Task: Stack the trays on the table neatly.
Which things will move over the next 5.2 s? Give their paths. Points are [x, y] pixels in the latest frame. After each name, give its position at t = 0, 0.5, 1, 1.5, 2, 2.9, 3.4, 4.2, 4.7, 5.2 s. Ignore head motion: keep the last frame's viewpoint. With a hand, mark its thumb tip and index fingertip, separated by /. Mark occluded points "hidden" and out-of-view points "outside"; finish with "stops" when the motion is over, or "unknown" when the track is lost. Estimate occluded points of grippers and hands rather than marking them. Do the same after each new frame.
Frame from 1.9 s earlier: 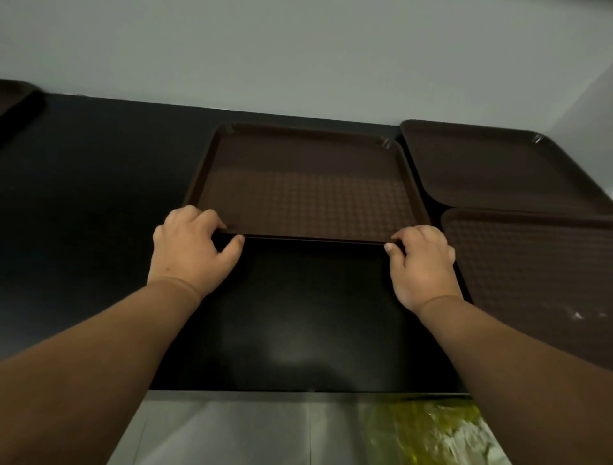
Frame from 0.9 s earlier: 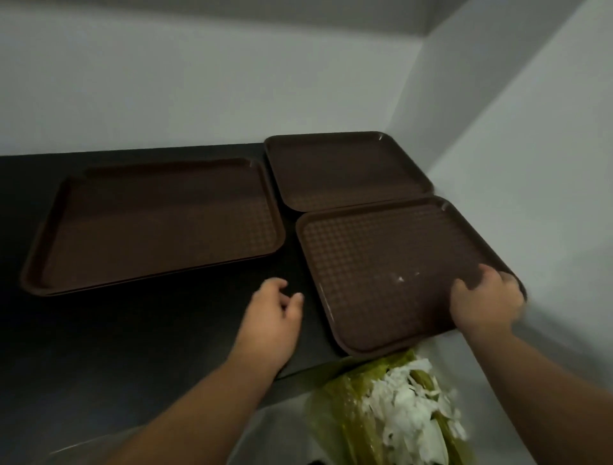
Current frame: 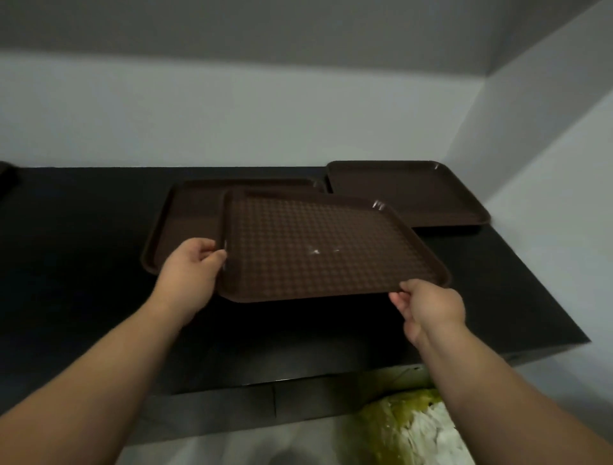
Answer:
brown plastic tray with white specks: [321, 246] [247, 243] [243, 228] [244, 219] [242, 222] [240, 223] [240, 223] [240, 223] [240, 223] hidden
brown plastic tray: [404, 192] [404, 192] [404, 192] [404, 192] [404, 192] [404, 192] [404, 192] [404, 198] [405, 218] [259, 210]
left hand: [226, 250]/[221, 244] [173, 293]/[158, 262] [185, 281]/[189, 267] [188, 271]/[194, 258] [184, 274]/[187, 265] [282, 272]/[273, 256] [377, 248]/[364, 222] [375, 232]/[379, 233] [357, 255]/[367, 248] [197, 253]/[200, 245]
right hand: [402, 286]/[410, 280] [300, 289]/[332, 276] [305, 267]/[300, 260] [303, 257]/[301, 251] [301, 260]/[305, 255] [390, 245]/[409, 228] [449, 240]/[468, 227] [450, 231]/[453, 225] [444, 264]/[455, 261] [310, 242]/[316, 236]

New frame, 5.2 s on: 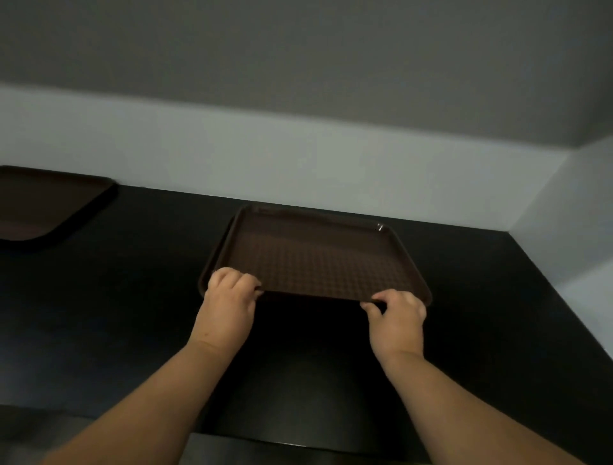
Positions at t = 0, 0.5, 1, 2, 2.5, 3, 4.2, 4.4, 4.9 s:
brown plastic tray: [318, 256] [295, 263] [298, 256] [306, 266] [416, 304] [496, 328] [502, 327] [501, 324] [516, 321]
left hand: [257, 293]/[260, 285] [223, 305]/[223, 291] [229, 299]/[229, 282] [236, 306]/[225, 293] [352, 359]/[340, 335] [466, 404]/[440, 377] [431, 353]/[399, 324] [409, 317]/[385, 294] [434, 316]/[440, 293]
right hand: [367, 300]/[374, 294] [333, 317]/[337, 305] [333, 310]/[342, 291] [358, 321]/[354, 309] [499, 373]/[488, 361] [609, 399]/[587, 384] [576, 394]/[573, 363] [556, 371]/[595, 360] [483, 384]/[481, 358]

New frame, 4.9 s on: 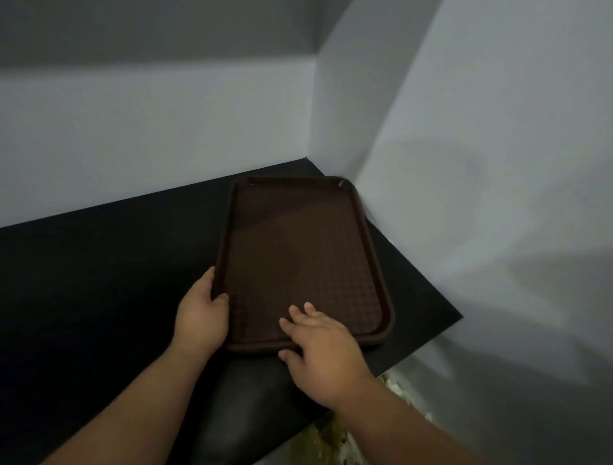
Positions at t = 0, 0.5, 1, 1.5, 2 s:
brown plastic tray: [299, 257] [332, 254] [299, 206] stops
left hand: [223, 292]/[225, 262] [340, 323]/[281, 282] [289, 253]/[258, 229] [289, 256]/[260, 228] [281, 295]/[241, 264]
right hand: [277, 344]/[279, 312] [390, 304]/[426, 281] [352, 244]/[370, 230] [349, 241]/[367, 230] [359, 242]/[380, 224]

